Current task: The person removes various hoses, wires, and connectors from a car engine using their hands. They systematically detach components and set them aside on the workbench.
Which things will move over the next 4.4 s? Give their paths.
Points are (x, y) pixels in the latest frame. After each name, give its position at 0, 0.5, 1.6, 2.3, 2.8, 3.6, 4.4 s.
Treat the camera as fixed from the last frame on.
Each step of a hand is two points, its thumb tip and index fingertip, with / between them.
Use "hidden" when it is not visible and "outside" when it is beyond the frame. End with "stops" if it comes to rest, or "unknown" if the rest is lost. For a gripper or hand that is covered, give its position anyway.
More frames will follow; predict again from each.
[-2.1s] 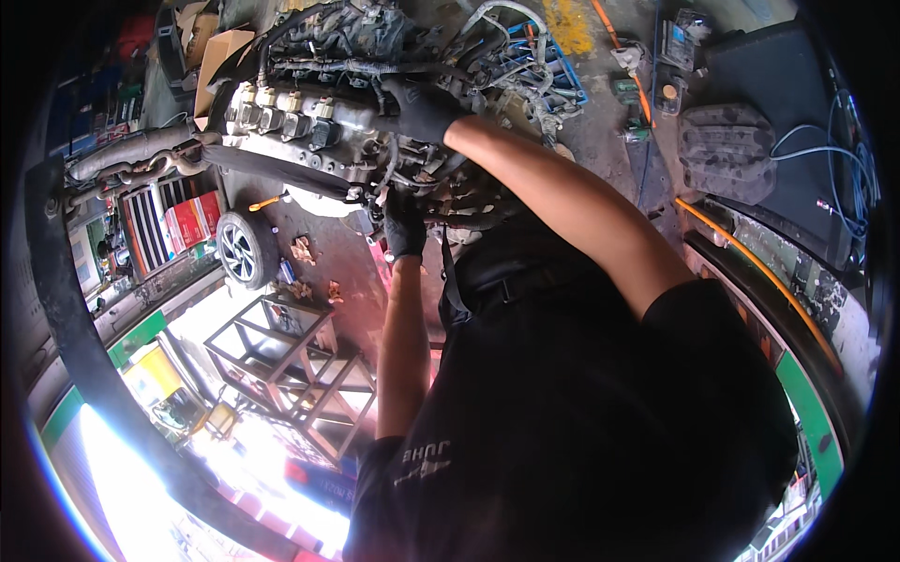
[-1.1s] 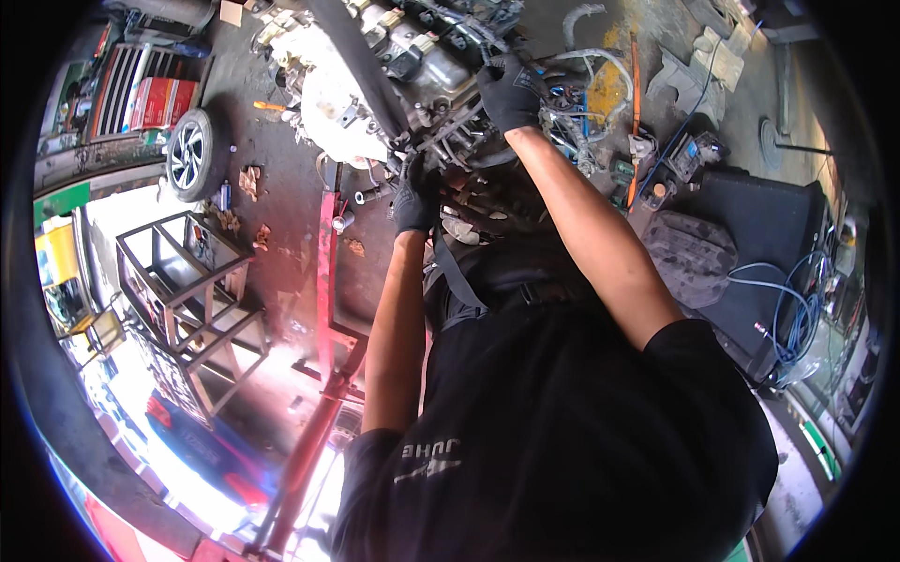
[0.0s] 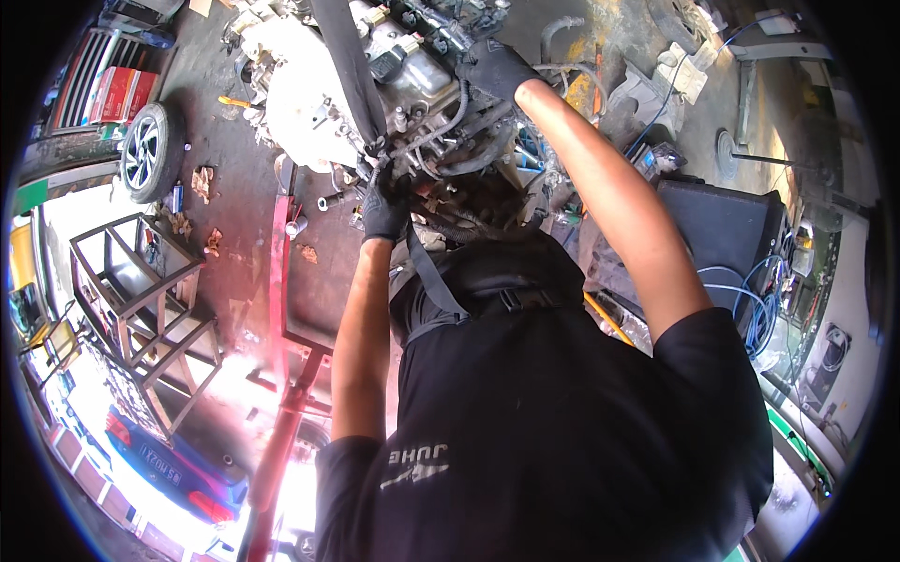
grey engine wiring harness: (527, 70) (516, 90) (504, 95) stops
left hand: (409, 179)/(391, 158) (442, 139)/(434, 124) (462, 81)/(467, 61) (418, 75)/(442, 60) (432, 72)/(435, 56) (438, 85)/(447, 67) (435, 90)/(451, 55)
right hand: (457, 69)/(474, 56) (492, 95)/(492, 97) (502, 124)/(497, 122) (472, 90)/(464, 87) (474, 105)/(479, 99) (477, 102)/(482, 94) (472, 101)/(477, 91)

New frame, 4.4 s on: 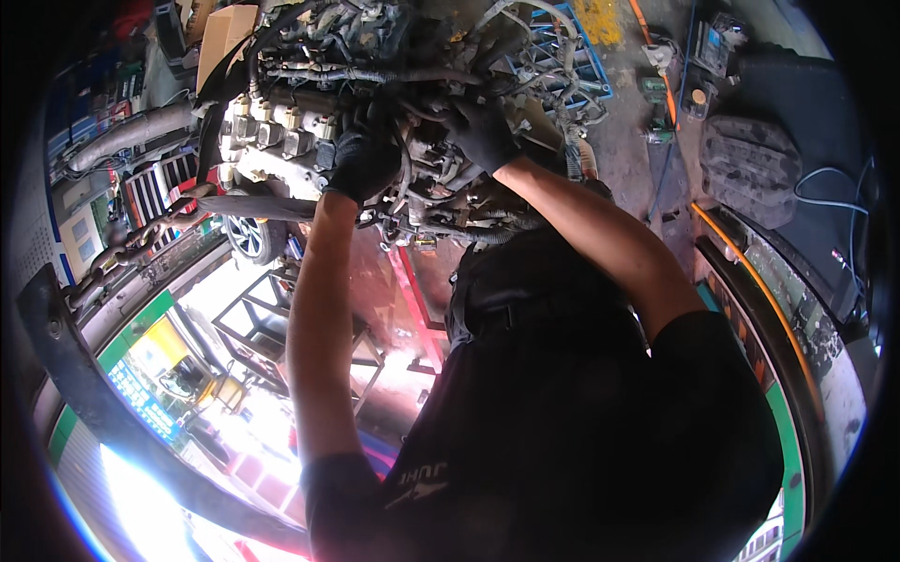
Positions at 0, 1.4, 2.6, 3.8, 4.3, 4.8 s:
grey engine wiring harness: (464, 77) (464, 77) (544, 176) (554, 179) (514, 144) (524, 137)
left hand: (395, 130)/(385, 90) (387, 136)/(387, 104) (477, 284)/(475, 253) (526, 306)/(503, 281) (482, 229)/(465, 211) (510, 212)/(472, 193)
right hand: (438, 114)/(437, 100) (435, 111)/(423, 111) (515, 287)/(503, 259) (568, 145)/(562, 137) (704, 195)/(705, 195) (710, 255)/(713, 254)

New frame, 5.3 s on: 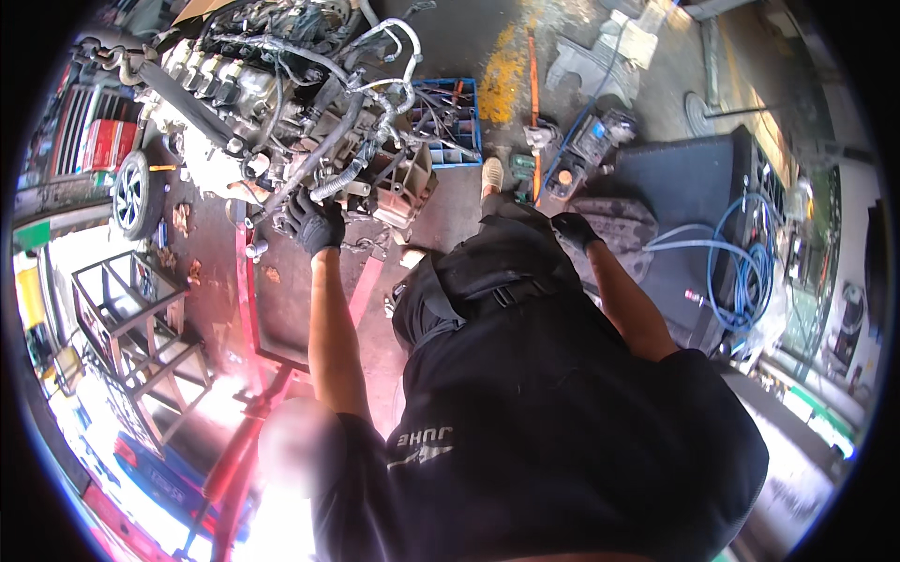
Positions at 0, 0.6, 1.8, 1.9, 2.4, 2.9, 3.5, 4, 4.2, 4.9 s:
grey engine wiring harness: (368, 148) (363, 155) (364, 132) (365, 133) (368, 172) (371, 158) (381, 180) (388, 160) (384, 161) (379, 165)
left hand: (334, 198)/(302, 188) (321, 225)/(288, 260) (374, 125)/(330, 134) (371, 119)/(337, 131) (305, 171)/(294, 163) (358, 152)/(376, 147) (362, 162)/(347, 174) (371, 143)/(364, 158) (364, 144)/(358, 156) (370, 153)/(361, 167)
right hand: (550, 224)/(549, 226) (584, 159)/(582, 166) (423, 70)/(392, 52) (403, 79)/(374, 69) (416, 127)/(402, 118) (413, 74)/(410, 64) (446, 101)/(436, 91) (401, 46)/(386, 42) (410, 60)/(407, 54) (467, 61)/(449, 38)

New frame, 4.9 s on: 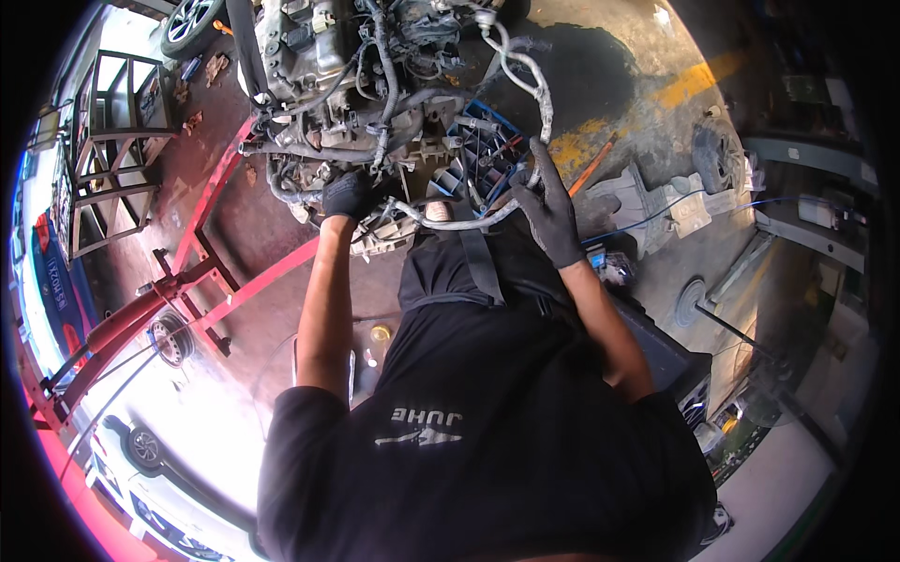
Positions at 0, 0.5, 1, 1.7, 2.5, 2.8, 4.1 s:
grey engine wiring harness: (387, 194) (362, 180) (426, 166) (424, 191) (419, 198) (412, 196) (384, 211)
curved grey rubber hose: (506, 51) (506, 51) (449, 115) (488, 72) stops
left hand: (386, 178)/(373, 180) (370, 186)/(356, 200) (433, 177)/(417, 183) (405, 188)/(405, 184) (413, 188)/(416, 191) (408, 197)/(400, 188) (272, 191)/(273, 190)
right hand: (521, 187)/(526, 149) (487, 104)/(481, 65) (455, 173)/(464, 162) (423, 203)/(418, 200) (425, 202)/(416, 194) (397, 213)/(391, 214) (401, 194)/(394, 205)

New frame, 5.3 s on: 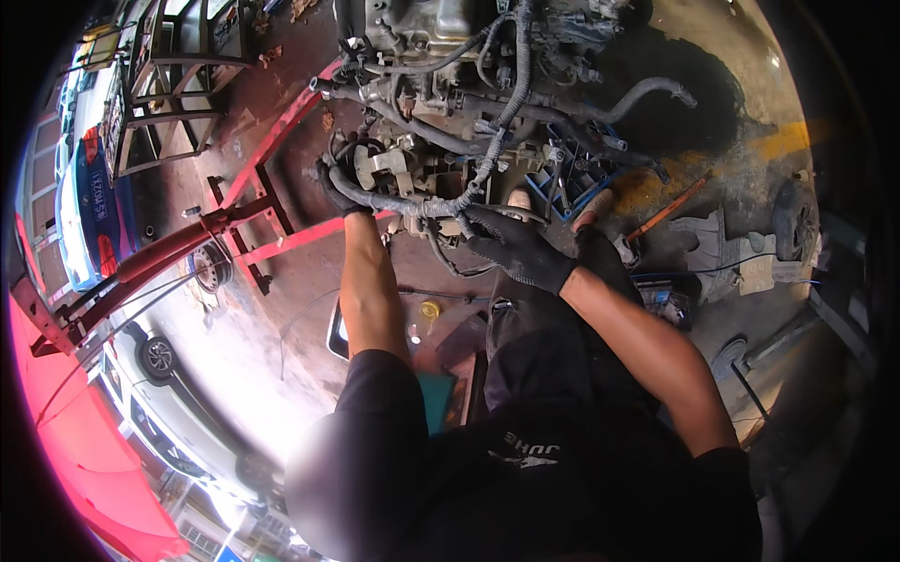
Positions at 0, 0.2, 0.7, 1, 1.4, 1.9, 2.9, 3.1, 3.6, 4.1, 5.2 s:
grey engine wiring harness: (447, 207) (440, 197) (456, 200) (466, 177) (453, 150) (515, 230) (590, 111) (666, 133) (706, 124) (663, 131) (644, 166)
curved grey rubber hose: (637, 91) (637, 91) (637, 91) (637, 91) (637, 91) (637, 91) (668, 45) (648, 39) (642, 88) (503, 33) (604, 41)
dark bent rubber hose: (605, 149) (605, 149) (605, 149) (605, 149) (605, 149) (605, 149) (607, 89) (619, 102) (645, 132) (626, 126) (618, 123)
left hand: (319, 161)/(344, 134) (343, 121)/(362, 101) (332, 143)/(333, 116) (362, 145)/(371, 125) (387, 139)/(386, 132) (407, 248)/(392, 229) (554, 94)/(551, 100) (587, 106)/(593, 91) (644, 134)/(623, 116) (580, 105)/(586, 100) (593, 98)/(596, 74)
right hand: (470, 243)/(461, 214) (460, 253)/(450, 215) (464, 232)/(460, 213) (478, 197)/(465, 200) (464, 180)/(457, 184) (568, 206)/(558, 203) (648, 115)/(639, 105) (672, 127)/(684, 112) (706, 124)/(729, 110) (663, 125)/(671, 118) (659, 151)/(650, 155)

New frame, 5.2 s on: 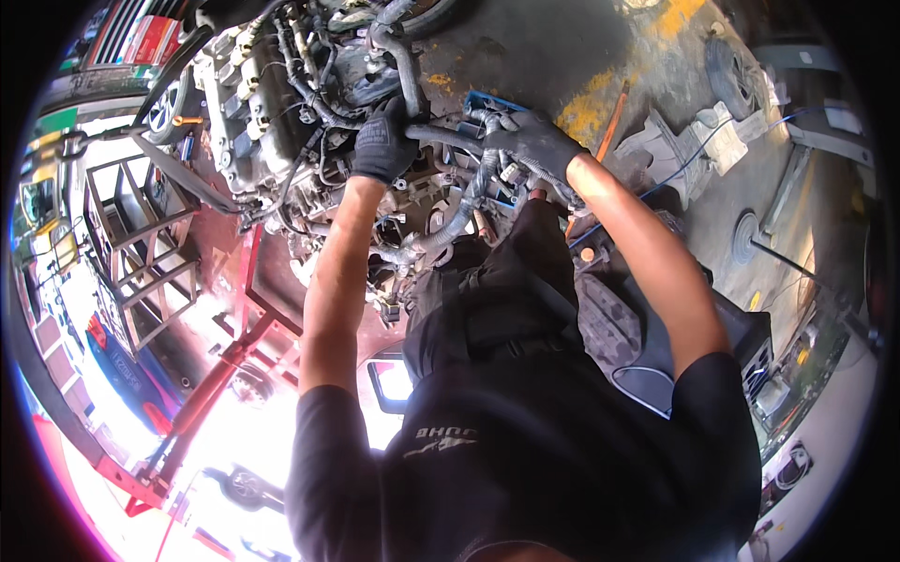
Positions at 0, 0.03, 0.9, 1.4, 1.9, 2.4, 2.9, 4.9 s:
grey engine wiring harness: (489, 157) (494, 155) (525, 156) (502, 203) (473, 223) (492, 234) (394, 255) (394, 245)
curved grey rubber hose: (405, 70) (407, 73) (433, 87) (423, 78) (457, 92) stops
dark bent rubber hose: (447, 138) (448, 137) (444, 150) (369, 90) (383, 188) (383, 188) (383, 188) hidden
left hand: (423, 127)/(413, 106) (421, 127)/(412, 106) (414, 163)/(425, 139) (400, 149)/(399, 132) (393, 276)/(379, 271) (384, 266)/(390, 273) (276, 405)/(287, 396) (272, 285)/(263, 289)
right hand: (491, 137)/(493, 142) (492, 140)/(493, 143) (536, 149)/(528, 131) (496, 187)/(487, 178) (445, 187)/(437, 174) (461, 167)/(455, 166) (421, 205)/(424, 219) (410, 165)/(397, 134)

